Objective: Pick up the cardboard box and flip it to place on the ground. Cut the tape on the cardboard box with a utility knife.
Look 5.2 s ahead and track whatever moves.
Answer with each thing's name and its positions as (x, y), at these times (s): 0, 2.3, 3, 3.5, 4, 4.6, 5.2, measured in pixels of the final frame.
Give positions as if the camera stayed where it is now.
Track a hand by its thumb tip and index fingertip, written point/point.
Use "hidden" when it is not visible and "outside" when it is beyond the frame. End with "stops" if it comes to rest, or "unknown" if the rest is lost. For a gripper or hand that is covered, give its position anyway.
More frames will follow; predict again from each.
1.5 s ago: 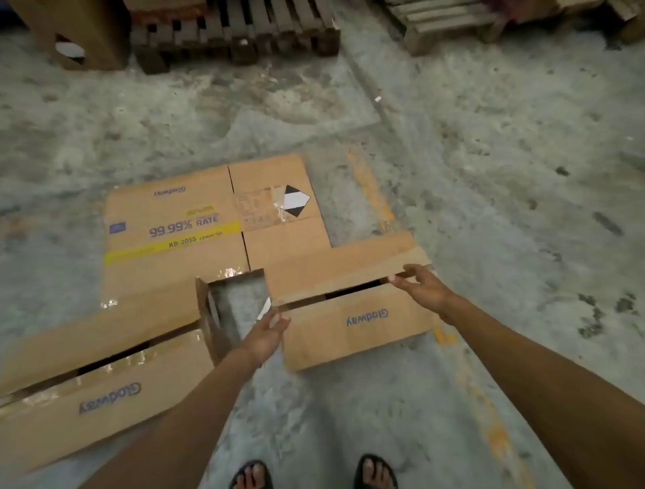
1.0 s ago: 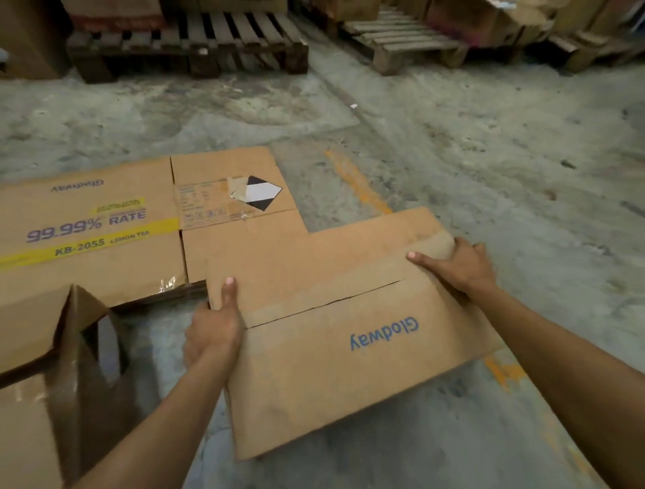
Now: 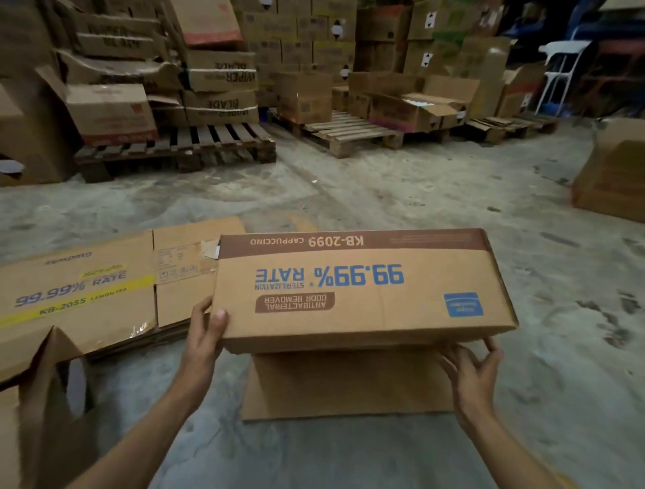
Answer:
brown-striped KB-2099 cardboard box: (363, 313) (340, 340) (373, 338) (416, 350) (409, 344) (407, 323) (405, 321)
white utility knife: hidden hidden (302, 378) (392, 376) (437, 337) (443, 343) (438, 411)
left hand: (225, 305)/(226, 299) (267, 374)/(274, 333) (269, 320)/(265, 302) (320, 304)/(321, 295) (362, 342)/(340, 313) (389, 361)/(362, 328) (390, 368)/(361, 332)
right hand: (456, 343)/(477, 330) (192, 446)/(194, 435) (306, 384)/(309, 386) (397, 383)/(404, 385) (443, 339)/(448, 339) (450, 348)/(454, 347) (436, 416)/(438, 419)

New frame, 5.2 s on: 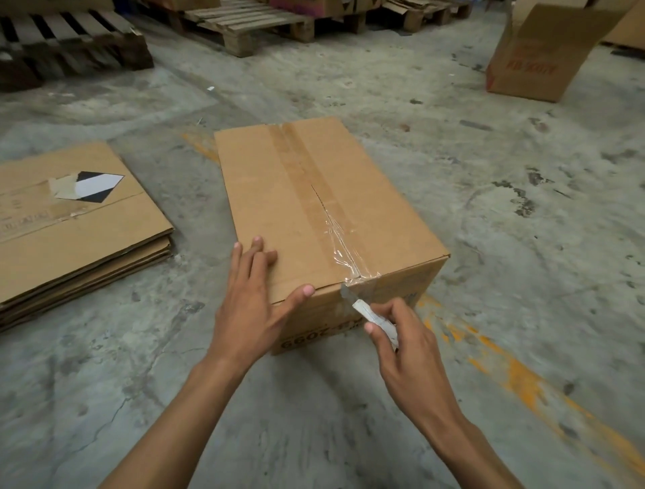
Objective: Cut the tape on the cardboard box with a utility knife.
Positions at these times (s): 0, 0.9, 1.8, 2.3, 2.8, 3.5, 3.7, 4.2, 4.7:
brown-striped KB-2099 cardboard box: (324, 224) (323, 226) (324, 225) (328, 223) (310, 233) (328, 228) (326, 227) (324, 257) (335, 253)
white utility knife: (371, 315) (357, 301) (397, 316) (400, 304) (363, 298) (375, 306) (368, 261) (377, 235) (400, 221)
left hand: (310, 282)/(275, 249) (313, 280)/(277, 251) (311, 281)/(290, 247) (341, 287)/(326, 242) (321, 287)/(313, 249) (316, 256)/(317, 238) (314, 256)/(314, 240) (307, 246)/(306, 226) (317, 286)/(311, 227)
right hand: (368, 321)/(370, 324) (354, 303)/(357, 301) (393, 314)/(393, 318) (410, 309)/(396, 314) (370, 291)/(361, 302) (385, 310)/(378, 320) (374, 261)/(368, 271) (383, 237)/(379, 241) (403, 226)/(397, 234)

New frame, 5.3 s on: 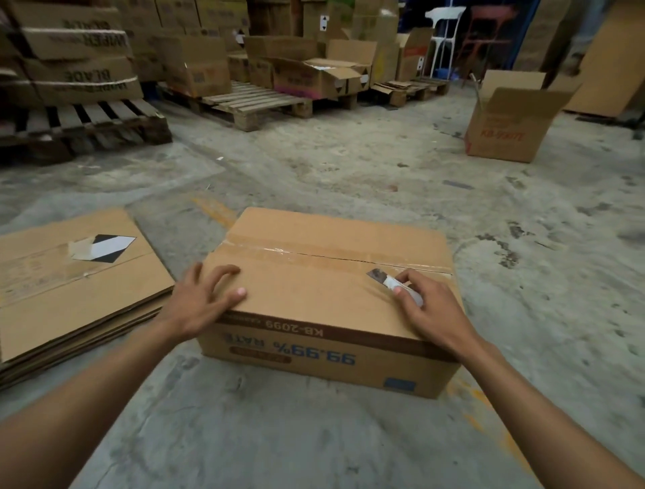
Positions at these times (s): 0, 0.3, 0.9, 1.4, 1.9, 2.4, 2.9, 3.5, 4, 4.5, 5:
brown-striped KB-2099 cardboard box: (333, 297) (327, 297) (313, 301) (288, 287) (276, 290) stops
white utility knife: (394, 285) (416, 255) (346, 262) (317, 275) (301, 275) (312, 363) (308, 362) (329, 350) (355, 346) (358, 357) (331, 351)
left hand: (250, 286)/(239, 270) (259, 317)/(246, 297) (258, 309)/(245, 305) (231, 298)/(201, 284) (263, 352)/(207, 334) (280, 358)/(225, 352) (276, 358)/(229, 334) (280, 359)/(244, 336) (286, 352)/(245, 336) (283, 350)/(258, 317) (287, 351)/(260, 318)
right hand: (396, 286)/(392, 287) (423, 260)/(424, 257) (348, 261)/(345, 257) (319, 273)/(315, 271) (307, 277)/(304, 276) (322, 370)/(319, 376) (310, 360)/(316, 371) (329, 345)/(337, 356) (359, 352)/(355, 372) (363, 356)/(345, 373) (334, 339)/(320, 355)

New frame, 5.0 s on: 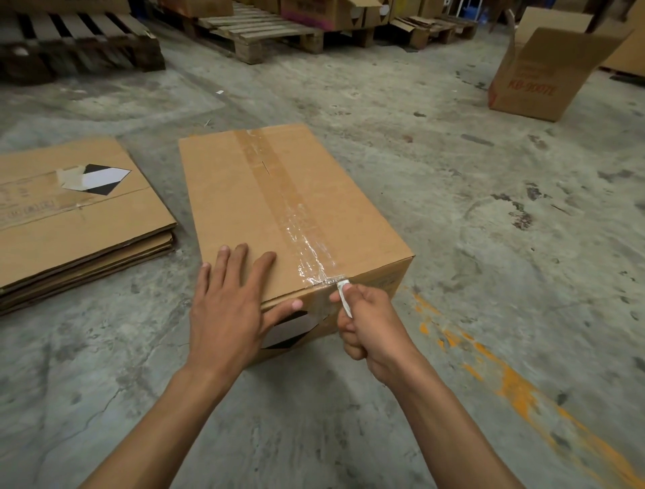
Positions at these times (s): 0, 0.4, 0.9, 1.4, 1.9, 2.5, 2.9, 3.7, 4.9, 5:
brown-striped KB-2099 cardboard box: (288, 230) (288, 230) (291, 241) (310, 284) (282, 244) (276, 244) (272, 244) (278, 244) (305, 262) (307, 264)
white utility knife: (345, 296) (342, 301) (328, 241) (300, 222) (239, 162) (234, 160) (226, 160) (240, 174) (307, 244) (308, 246)
left hand: (300, 293)/(269, 259) (288, 283)/(275, 247) (279, 254)/(281, 230) (256, 224)/(252, 208) (222, 192)/(225, 178) (228, 190)/(222, 173) (225, 190)/(222, 175) (221, 188)/(220, 174) (236, 196)/(233, 186) (235, 195)/(234, 193)
right hand: (348, 284)/(332, 299) (345, 289)/(333, 307) (331, 234)/(320, 259) (308, 222)/(311, 239) (251, 164)/(251, 166) (243, 159)/(243, 164) (231, 168)/(236, 157) (242, 184)/(248, 175) (319, 249)/(319, 249) (323, 254)/(316, 248)

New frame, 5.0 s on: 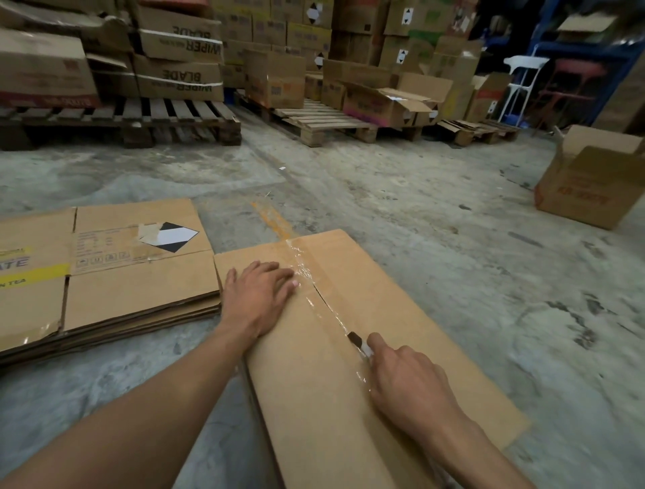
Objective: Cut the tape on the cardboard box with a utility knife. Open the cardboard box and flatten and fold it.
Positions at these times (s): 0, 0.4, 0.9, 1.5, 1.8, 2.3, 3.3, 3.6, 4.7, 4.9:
brown-striped KB-2099 cardboard box: (353, 358) (349, 350) (345, 352) (342, 362) (341, 358) (344, 347) (351, 349) (350, 344) (361, 353) (362, 351)
white utility knife: (362, 346) (353, 325) (379, 366) (429, 435) (445, 456) (442, 430) outside outside outside hidden
left hand: (295, 278)/(291, 273) (323, 312)/(316, 290) (326, 311)/(320, 288) (345, 324)/(343, 305) (357, 338)/(356, 315) (384, 356)/(369, 315) (357, 352)/(362, 330) (354, 352)/(360, 327) (358, 337)/(357, 318) (375, 344)/(365, 320)
right hand: (376, 358)/(369, 349) (368, 344)/(362, 324) (393, 370)/(386, 358) (450, 460)/(434, 427) (457, 483)/(446, 446) (450, 440)/(447, 443) outside outside (489, 343)/(490, 320) (473, 332)/(465, 325)

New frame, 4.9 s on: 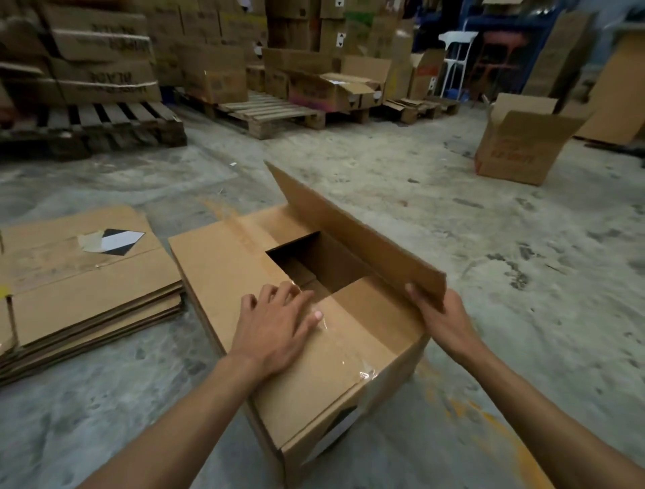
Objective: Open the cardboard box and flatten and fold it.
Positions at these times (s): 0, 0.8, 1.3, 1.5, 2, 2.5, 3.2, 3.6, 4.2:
brown-striped KB-2099 cardboard box: (312, 318) (382, 239) (385, 258) (359, 268) (332, 276) (331, 278) (379, 275) (382, 275) (380, 251)
left hand: (321, 308)/(315, 290) (342, 188)/(360, 205) (251, 239)/(274, 256) (234, 283)/(257, 295) (191, 278)/(216, 292) (185, 283)/(204, 292) (198, 243)/(257, 260) (269, 241)/(277, 261) (298, 223)/(339, 241)
right hand: (405, 284)/(400, 279) (482, 156)/(472, 169) (343, 212)/(340, 177) (286, 280)/(298, 244) (443, 338)/(433, 338) (419, 307)/(424, 312) (549, 325)/(531, 337) (416, 298)/(456, 264) (361, 271)/(382, 227)

